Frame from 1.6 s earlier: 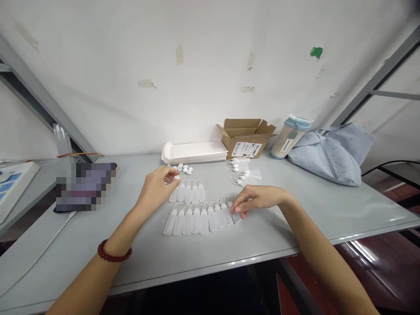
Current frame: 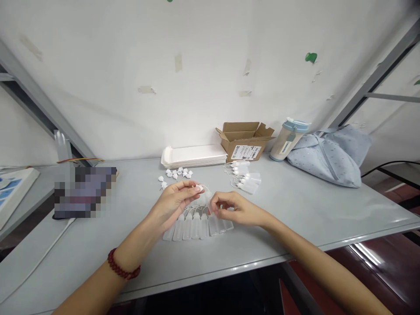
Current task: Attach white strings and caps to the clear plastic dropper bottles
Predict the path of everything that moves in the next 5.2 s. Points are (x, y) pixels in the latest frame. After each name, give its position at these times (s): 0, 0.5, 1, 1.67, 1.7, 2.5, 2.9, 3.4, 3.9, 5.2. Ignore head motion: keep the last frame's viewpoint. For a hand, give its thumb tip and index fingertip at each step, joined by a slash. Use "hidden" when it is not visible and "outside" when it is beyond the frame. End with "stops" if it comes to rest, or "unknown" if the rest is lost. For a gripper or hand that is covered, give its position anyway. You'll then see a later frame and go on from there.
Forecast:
clear plastic dropper bottle: (209, 200) (211, 200) (215, 200) (214, 197) (215, 196) (219, 196) (219, 195) (220, 195) (217, 195) (245, 161)
white dropper cap: (199, 187) (203, 191) (205, 195) (206, 193) (206, 192) (208, 197) (207, 197) (208, 197) (208, 198) (236, 162)
left hand: (202, 188)/(199, 187) (205, 192)/(202, 188) (208, 196)/(202, 190) (209, 198)/(211, 194) (209, 197)/(210, 192) (211, 195)/(207, 208) (213, 199)/(213, 197) (212, 197)/(210, 209) (212, 199)/(208, 215) (155, 191)/(155, 191)
right hand: (217, 212)/(216, 214) (219, 207)/(217, 211) (217, 195)/(219, 200) (218, 193)/(221, 198) (218, 193)/(220, 198) (213, 199)/(216, 195) (216, 194)/(214, 196) (216, 197)/(214, 196) (215, 194)/(213, 196) (243, 158)/(239, 157)

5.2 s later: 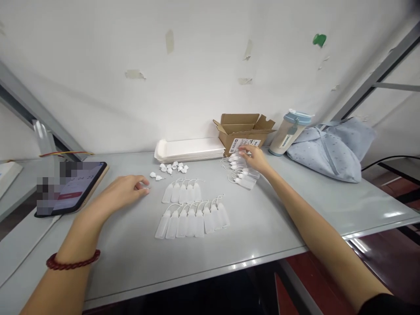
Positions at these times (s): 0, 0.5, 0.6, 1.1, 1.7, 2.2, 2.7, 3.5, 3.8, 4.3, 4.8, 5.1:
clear plastic dropper bottle: (224, 216) (224, 216) (224, 216) (231, 213) (214, 193) (213, 199) (211, 198) (211, 199) (208, 200) (207, 198) (209, 193) (206, 193)
white dropper cap: (144, 186) (150, 187) (154, 186) (173, 183) (196, 192) (196, 195) (196, 196) (198, 196) (192, 198) (194, 197) (193, 193) (191, 194)
left hand: (149, 187)/(149, 186) (155, 189)/(154, 189) (157, 188)/(158, 185) (178, 186)/(176, 183) (204, 195)/(201, 190) (205, 194)/(200, 193) (202, 198)/(199, 193) (201, 190)/(196, 206) (201, 196)/(202, 207) (193, 182)/(196, 182) (200, 189)/(193, 203) (201, 190)/(196, 201)
right hand: (242, 152)/(238, 150) (230, 184)/(238, 193) (227, 205)/(242, 213) (228, 212)/(242, 216) (208, 200)/(215, 197) (206, 205)/(210, 199) (203, 206)/(206, 206) (203, 202)/(203, 206) (203, 201)/(202, 209) (203, 202)/(202, 200) (202, 201)/(205, 196) (203, 199)/(206, 195)

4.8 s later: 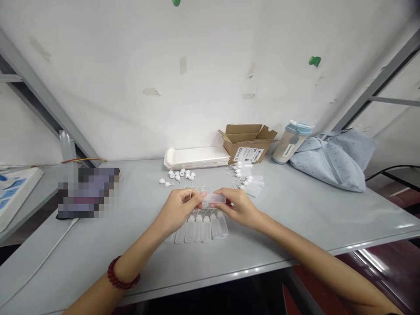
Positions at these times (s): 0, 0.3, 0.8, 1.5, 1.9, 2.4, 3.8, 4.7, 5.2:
clear plastic dropper bottle: (217, 199) (214, 199) (215, 199) (215, 196) (217, 199) (244, 171) (250, 168) (247, 170) hidden
clear plastic dropper bottle: (223, 227) (223, 227) (223, 227) (223, 227) (223, 227) (223, 227) (223, 227) (224, 226) (221, 195)
white dropper cap: (205, 198) (205, 198) (206, 198) (205, 198) (209, 201) (235, 169) (240, 168) (239, 170) hidden
white dropper cap: (167, 184) (167, 184) (167, 184) (167, 184) (167, 184) (167, 184) (169, 181) (186, 186) (194, 190)
left hand: (208, 194)/(201, 208) (209, 196)/(205, 206) (208, 195)/(206, 211) (209, 196)/(205, 211) (211, 200)/(208, 216) (177, 181)/(179, 179) (169, 185)/(170, 186) (189, 186)/(187, 182) (196, 191)/(195, 187)
right hand: (210, 207)/(212, 202) (211, 204)/(213, 201) (212, 199)/(220, 209) (213, 202)/(213, 195) (216, 196)/(214, 203) (239, 168)/(235, 170) (245, 170)/(244, 166) (225, 224)/(222, 231) (222, 209)/(219, 212)

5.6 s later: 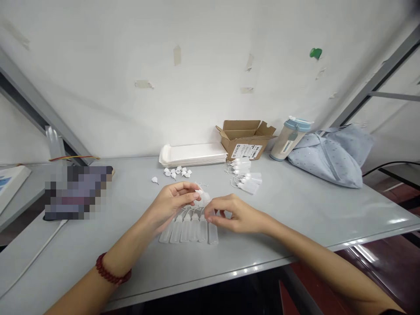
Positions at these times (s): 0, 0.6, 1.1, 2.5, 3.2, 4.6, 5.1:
clear plastic dropper bottle: (207, 202) (210, 202) (217, 204) (218, 197) stops
white dropper cap: (199, 193) (203, 197) (208, 204) (207, 201) (206, 200) (205, 199) (205, 203)
left hand: (201, 194)/(200, 190) (205, 197)/(205, 195) (209, 201)/(209, 203) (212, 202)/(211, 203) (209, 196)/(210, 213) (208, 199)/(207, 215) (209, 205)/(207, 207)
right hand: (211, 219)/(206, 223) (223, 213)/(222, 221) (224, 201)/(227, 208) (220, 193)/(211, 198) (219, 189)/(212, 195) (216, 195)/(211, 196) (215, 195)/(214, 200)

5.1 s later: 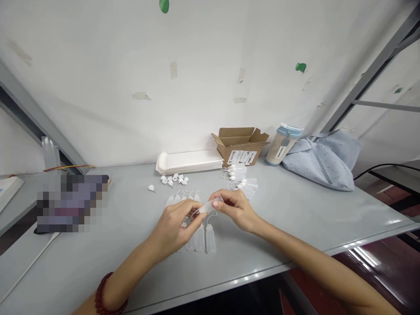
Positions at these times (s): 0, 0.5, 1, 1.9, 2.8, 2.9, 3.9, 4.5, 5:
clear plastic dropper bottle: (212, 205) (246, 163) (244, 171) (242, 173) hidden hidden hidden hidden hidden
clear plastic dropper bottle: (210, 240) (210, 240) (210, 240) (210, 240) (216, 237) (216, 235) (205, 210) (208, 207) (210, 204)
white dropper cap: (202, 210) (235, 165) (235, 170) (234, 172) hidden hidden hidden hidden hidden
white dropper cap: (151, 187) (153, 191) (154, 193) (159, 194) (183, 196) (183, 196) (199, 201) (198, 201) (200, 205)
left hand: (206, 212)/(204, 214) (149, 192)/(159, 187) (152, 194)/(159, 193) (161, 196)/(159, 198) (184, 198)/(182, 198) (184, 199)/(182, 199) (201, 200)/(202, 199) (199, 201)/(199, 202) (203, 207)/(204, 207)
right hand: (211, 202)/(211, 207) (248, 161)/(244, 159) (244, 174)/(241, 173) (244, 175)/(245, 173) (212, 238)/(211, 246) (212, 236)/(213, 243) (209, 226)/(202, 226) (215, 205)/(209, 210) (217, 195)/(214, 200)

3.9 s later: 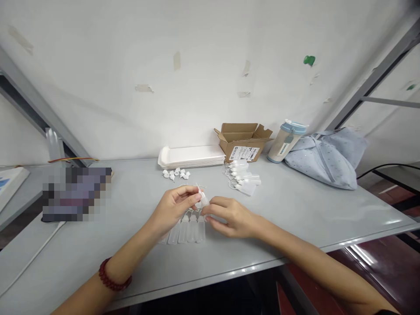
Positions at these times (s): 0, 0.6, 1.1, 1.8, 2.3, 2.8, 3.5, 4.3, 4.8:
clear plastic dropper bottle: (205, 204) (209, 201) (211, 199) (212, 199) (216, 200) (217, 200) (217, 202) (217, 201) (218, 198)
white dropper cap: (200, 194) (200, 195) (201, 199) (203, 202) stops
left hand: (202, 194)/(203, 193) (200, 195)/(200, 196) (204, 200)/(205, 201) (206, 202)/(204, 210) (206, 200)/(203, 210) (207, 206)/(205, 211) (209, 207)/(207, 213) (212, 211)/(203, 208) (209, 205)/(207, 218)
right hand: (210, 220)/(203, 220) (216, 199)/(210, 204) (218, 189)/(215, 194) (218, 192)/(215, 196) (211, 203)/(208, 199) (214, 204)/(210, 201) (214, 207)/(209, 203) (214, 207)/(210, 202) (214, 205)/(211, 199)

